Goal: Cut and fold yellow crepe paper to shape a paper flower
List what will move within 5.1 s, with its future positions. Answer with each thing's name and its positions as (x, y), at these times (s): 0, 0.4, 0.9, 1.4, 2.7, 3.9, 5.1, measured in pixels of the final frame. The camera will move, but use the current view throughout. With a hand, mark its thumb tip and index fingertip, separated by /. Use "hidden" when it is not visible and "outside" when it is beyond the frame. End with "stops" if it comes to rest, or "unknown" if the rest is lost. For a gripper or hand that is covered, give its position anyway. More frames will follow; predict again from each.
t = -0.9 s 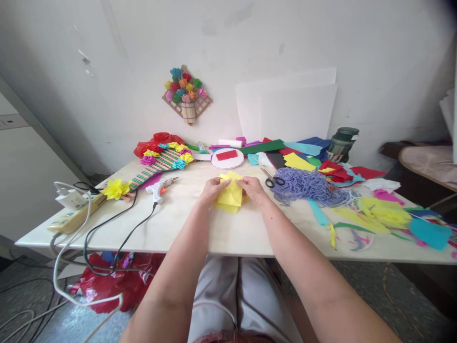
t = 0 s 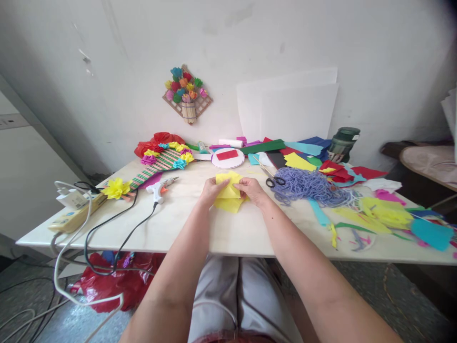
yellow crepe paper piece: (228, 185) (228, 184) (225, 182) (225, 182) (223, 177) (228, 183) (231, 184)
left hand: (229, 181)/(231, 180) (229, 183)/(231, 181) (227, 181)/(229, 177) (227, 180)/(228, 177) (222, 175)/(222, 172) (226, 183)/(228, 178) (229, 185)/(232, 184)
right hand: (233, 185)/(239, 188) (234, 183)/(236, 182) (229, 189)/(233, 188) (231, 187)/(234, 187) (237, 187)/(232, 174) (237, 179)/(239, 184) (233, 183)/(238, 184)

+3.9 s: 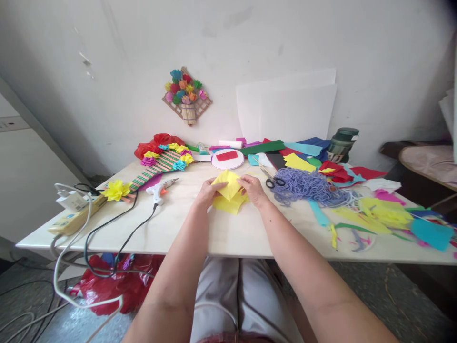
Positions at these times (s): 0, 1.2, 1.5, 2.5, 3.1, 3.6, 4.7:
right hand: (237, 180)/(239, 185) (233, 184)/(238, 185) (237, 181)/(236, 177) (234, 192)/(224, 189) (229, 192)/(227, 190) (228, 191)/(230, 191) (232, 185)/(232, 188)

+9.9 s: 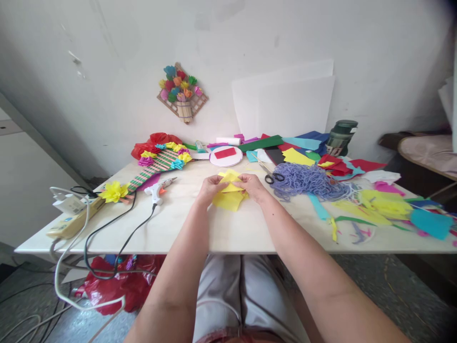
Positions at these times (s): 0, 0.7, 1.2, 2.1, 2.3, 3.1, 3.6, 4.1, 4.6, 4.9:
right hand: (232, 183)/(235, 183) (233, 183)/(234, 182) (235, 182)/(233, 180) (236, 180)/(233, 182) (233, 182)/(232, 178) (238, 173)/(234, 178) (234, 178)/(240, 185) (233, 181)/(236, 185) stops

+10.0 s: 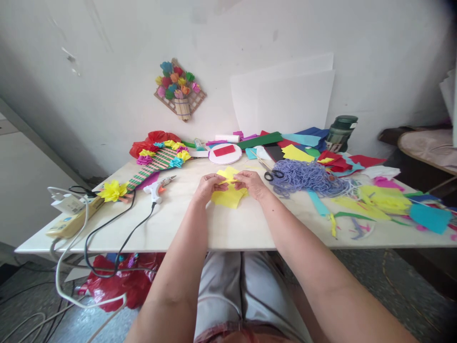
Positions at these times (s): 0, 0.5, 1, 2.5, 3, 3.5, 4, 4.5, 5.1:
left hand: (222, 181)/(224, 179) (221, 180)/(225, 177) (229, 182)/(227, 186) (227, 179)/(223, 183) (228, 179)/(225, 184) (224, 177)/(220, 183) (222, 177)/(222, 173) (223, 177)/(223, 174) (217, 172)/(221, 175)

